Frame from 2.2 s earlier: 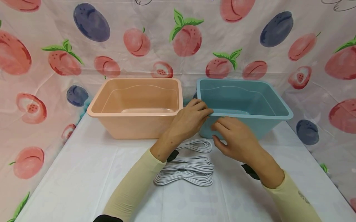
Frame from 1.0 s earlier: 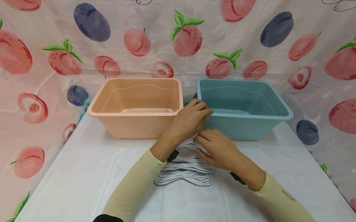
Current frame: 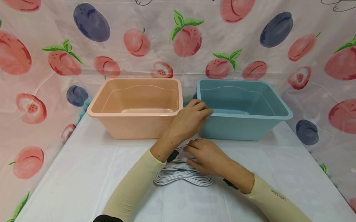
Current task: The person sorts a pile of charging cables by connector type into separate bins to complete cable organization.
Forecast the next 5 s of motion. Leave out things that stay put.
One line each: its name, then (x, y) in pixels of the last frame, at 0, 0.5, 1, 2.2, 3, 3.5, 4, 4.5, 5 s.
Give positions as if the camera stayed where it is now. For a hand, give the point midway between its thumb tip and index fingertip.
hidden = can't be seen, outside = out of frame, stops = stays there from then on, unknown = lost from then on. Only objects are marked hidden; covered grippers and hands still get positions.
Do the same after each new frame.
coiled white charging cable: (184, 160) (184, 160) (184, 160) (184, 160) (184, 160) (185, 158) (192, 152) (201, 145) (213, 141)
right hand: (186, 156) (184, 159) (183, 161) (183, 159) (183, 160) (185, 157) (192, 151) (200, 145) (212, 141)

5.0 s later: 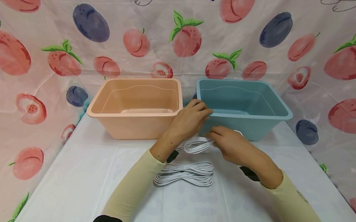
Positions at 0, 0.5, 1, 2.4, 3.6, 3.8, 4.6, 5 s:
coiled white charging cable: (213, 142) (223, 138) (231, 132) (250, 111) (246, 106) (246, 106) hidden hidden
right hand: (211, 141) (221, 139) (230, 133) (250, 110) (245, 104) (244, 104) (241, 109) (233, 115)

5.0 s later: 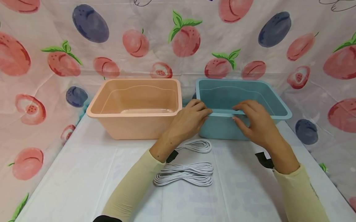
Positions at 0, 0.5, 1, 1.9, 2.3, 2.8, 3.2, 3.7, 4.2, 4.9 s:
right hand: (234, 115) (223, 123) (214, 130) (199, 142) (191, 149) (185, 156) (183, 161) (182, 166) stops

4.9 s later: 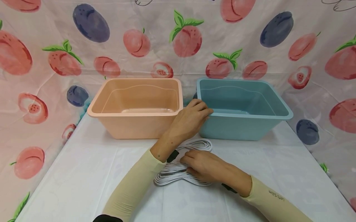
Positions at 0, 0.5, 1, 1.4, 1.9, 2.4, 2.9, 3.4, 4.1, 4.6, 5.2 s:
coiled white charging cable: (186, 166) (191, 161) (199, 156) (206, 151) (214, 146) (223, 142) (233, 136) (244, 127) (246, 112) (245, 108) (243, 109)
right hand: (186, 165) (192, 160) (199, 156) (204, 151) (211, 148) (220, 144) (230, 138) (240, 130) (244, 114) (243, 109) (241, 109)

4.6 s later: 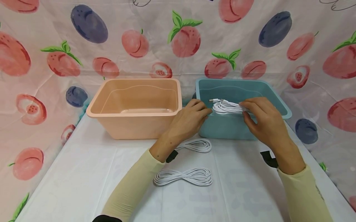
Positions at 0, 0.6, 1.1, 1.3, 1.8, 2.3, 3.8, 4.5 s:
right hand: (242, 109) (240, 109) (241, 110) (240, 111) (230, 118) (220, 126) (195, 142) (190, 145)

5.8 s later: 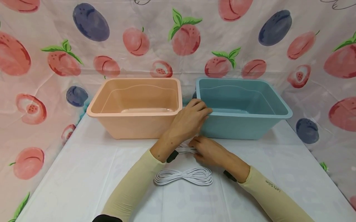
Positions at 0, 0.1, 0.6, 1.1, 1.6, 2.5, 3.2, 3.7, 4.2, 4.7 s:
coiled white charging cable: (191, 149) (192, 149) (196, 149) (203, 145) (211, 140) (222, 132) (232, 122) (241, 113) (250, 107) (251, 106)
right hand: (194, 150) (195, 151) (199, 149) (204, 145) (210, 142) (222, 135) (233, 124) (243, 114) (250, 106) (251, 106)

